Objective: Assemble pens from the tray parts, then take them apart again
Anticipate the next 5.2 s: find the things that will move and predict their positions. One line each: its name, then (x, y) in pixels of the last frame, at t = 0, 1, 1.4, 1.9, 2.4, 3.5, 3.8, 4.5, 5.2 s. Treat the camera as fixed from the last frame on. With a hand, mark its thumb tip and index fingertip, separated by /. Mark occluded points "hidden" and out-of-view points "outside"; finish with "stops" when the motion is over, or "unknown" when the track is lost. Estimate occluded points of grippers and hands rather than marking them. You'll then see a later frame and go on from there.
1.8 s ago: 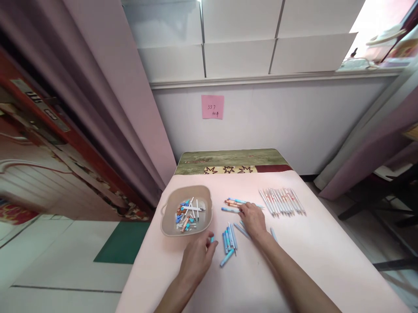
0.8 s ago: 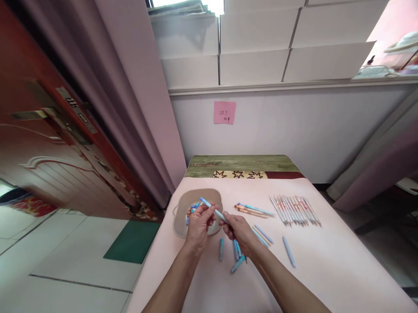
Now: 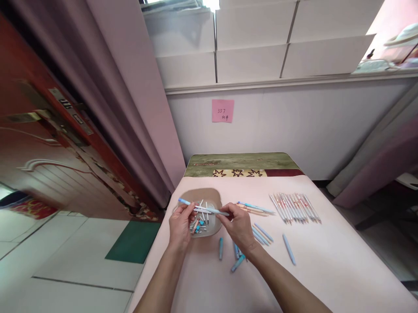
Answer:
light blue pen with blue top: (213, 211) (255, 234) (251, 229) (218, 196) (222, 196) (219, 204) (226, 197) (244, 232) (250, 247)
left hand: (196, 203)/(195, 204) (196, 212)/(193, 210) (205, 214)/(203, 211) (202, 212)/(204, 208) (199, 212)/(200, 209) (200, 216)/(204, 214) (200, 217)/(203, 214) (191, 211)/(187, 209) (191, 215)/(190, 211)
right hand: (219, 214)/(220, 213) (256, 234)/(258, 235) (254, 227)/(252, 228) (220, 205)/(216, 201) (221, 203)/(219, 201) (212, 209)/(211, 206) (219, 203)/(220, 200) (242, 228)/(244, 232) (204, 208)/(205, 208)

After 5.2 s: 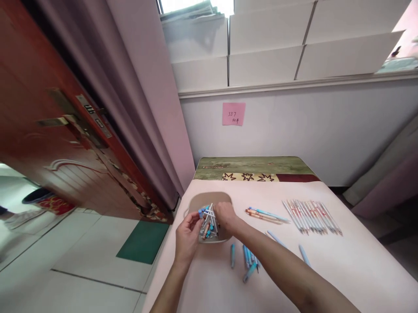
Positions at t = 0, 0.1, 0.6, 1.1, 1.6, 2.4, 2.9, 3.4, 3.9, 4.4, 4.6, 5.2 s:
light blue pen with teal top: (272, 217) (272, 217) (272, 217) (272, 217) (272, 217) (270, 210) (276, 216) (249, 221) (233, 221) (226, 218) (228, 220) (225, 217)
white pen refill: (215, 209) (213, 202) (223, 198) (220, 202) (244, 214) (258, 247) (258, 247) hidden hidden hidden hidden hidden
left hand: (204, 219)/(203, 214) (206, 219)/(205, 214) (211, 219)/(213, 213) (211, 219)/(213, 214) (208, 216)/(203, 213) (215, 218)/(210, 215) (225, 218)/(223, 215) (247, 219)/(245, 212) (231, 215)/(230, 211) (224, 212)/(224, 212) (224, 212)/(224, 211) (217, 209)/(217, 209)
right hand: (215, 211)/(217, 212) (218, 205)/(218, 207) (219, 205)/(219, 206) (217, 208)/(218, 211) (245, 218)/(248, 225) (263, 210)/(261, 208) (280, 217)/(276, 216) (255, 224)/(257, 218) (242, 222)/(234, 234) (232, 220)/(232, 229) (234, 217)/(232, 231) (231, 220)/(233, 226)

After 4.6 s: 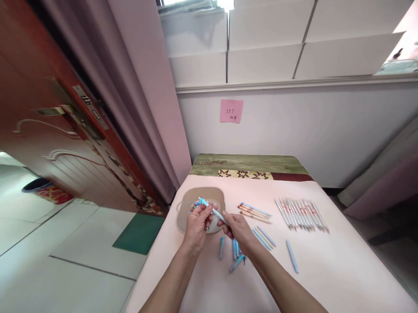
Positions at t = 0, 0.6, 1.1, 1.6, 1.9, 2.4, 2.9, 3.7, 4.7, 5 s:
light blue pen with teal top: (217, 214) (215, 211) (224, 206) (221, 205) (206, 198) (231, 195) (257, 215) (269, 223) (272, 230) (272, 230)
peach pen: (255, 217) (255, 217) (255, 217) (255, 217) (255, 217) (255, 217) (255, 217) (257, 213) (217, 206) (215, 207)
left hand: (213, 206)/(213, 205) (206, 203)/(207, 203) (199, 210)/(198, 211) (198, 204)/(200, 201) (203, 204)/(205, 201) (201, 207)/(197, 198) (218, 213)/(217, 203) (247, 241)/(248, 233) (219, 202)/(219, 199) (216, 200)/(215, 200)
right hand: (222, 211)/(220, 224) (219, 214)/(221, 219) (223, 209)/(221, 205) (223, 203)/(223, 201) (213, 196)/(212, 194) (233, 200)/(233, 200) (259, 221)/(256, 217) (264, 220)/(262, 222) (224, 207)/(221, 219) (219, 211)/(220, 215)

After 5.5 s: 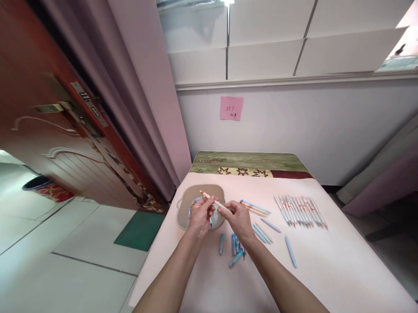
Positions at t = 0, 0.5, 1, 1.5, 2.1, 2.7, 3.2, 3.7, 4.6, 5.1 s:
peach pen: (217, 203) (217, 203) (216, 205) (225, 200) (261, 225) hidden hidden (264, 230) stops
peach pen: (255, 210) (255, 210) (255, 210) (255, 210) (255, 210) (254, 207) (234, 201) (207, 204) (213, 203) (220, 201)
left hand: (216, 197)/(215, 198) (214, 197)/(213, 198) (202, 195)/(200, 199) (198, 205)/(196, 204) (250, 237)/(249, 232) (244, 229)/(243, 225) (224, 203)/(223, 197) (209, 198)/(209, 198) (204, 193)/(205, 196) (205, 208)/(203, 208)
right hand: (218, 208)/(221, 210) (219, 205)/(219, 210) (223, 207)/(221, 208) (225, 203)/(224, 201) (261, 215)/(263, 219) (259, 212)/(258, 212) (240, 209)/(239, 210) (213, 210)/(216, 214) (216, 207)/(220, 207) (220, 203)/(220, 202)

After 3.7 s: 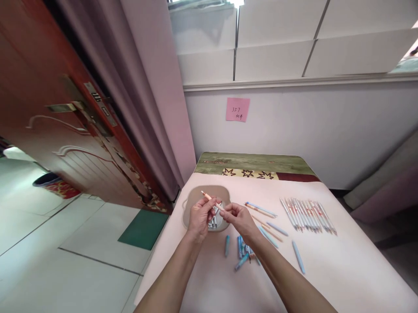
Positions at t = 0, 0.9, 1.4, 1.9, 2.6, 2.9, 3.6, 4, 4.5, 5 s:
peach pen: (216, 204) (221, 204) (228, 203) (228, 203) (260, 224) (262, 219) hidden hidden (260, 228) (260, 228)
light blue pen with blue top: (261, 210) (261, 210) (261, 210) (261, 210) (261, 210) (261, 206) (252, 197) (223, 206) (217, 204) (217, 203)
left hand: (217, 198)/(215, 199) (212, 194)/(212, 197) (212, 209)/(209, 209) (211, 208)/(210, 202) (238, 222)/(236, 212) (249, 226)/(250, 222) (246, 208)/(243, 203) (224, 202)/(222, 198) (215, 198)/(213, 196) (210, 194)/(209, 195)
right hand: (220, 211)/(223, 215) (223, 208)/(226, 208) (227, 204)/(227, 203) (226, 203)/(224, 204) (263, 224)/(261, 222) (269, 214)/(266, 214) (256, 203)/(253, 207) (231, 207)/(226, 218) (225, 203)/(220, 216) (223, 206)/(224, 211)

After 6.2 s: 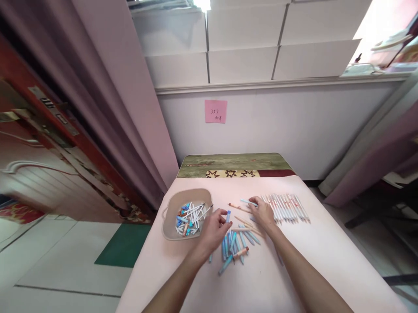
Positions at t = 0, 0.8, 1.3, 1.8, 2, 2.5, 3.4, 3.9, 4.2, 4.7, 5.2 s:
peach pen: (241, 209) (229, 204) (190, 213) (185, 214) (188, 214) (204, 210) (204, 209) (224, 208) (252, 205) (245, 217) (247, 221)
left hand: (228, 222)/(227, 214) (230, 208)/(225, 203) (196, 209)/(195, 207) (189, 207)/(188, 206) (190, 207)/(190, 206) (190, 213)/(188, 210) (184, 210)/(181, 200) (200, 216)/(200, 213) (204, 211)/(202, 210) (232, 224)/(234, 223) (230, 267)/(225, 241)
right hand: (252, 204)/(250, 202) (232, 208)/(233, 210) (201, 219)/(204, 227) (194, 215)/(197, 219) (196, 213)/(197, 221) (209, 213)/(205, 210) (208, 211)/(207, 209) (224, 209)/(227, 208) (254, 208)/(255, 204) (252, 220)/(248, 218) (285, 248)/(289, 253)

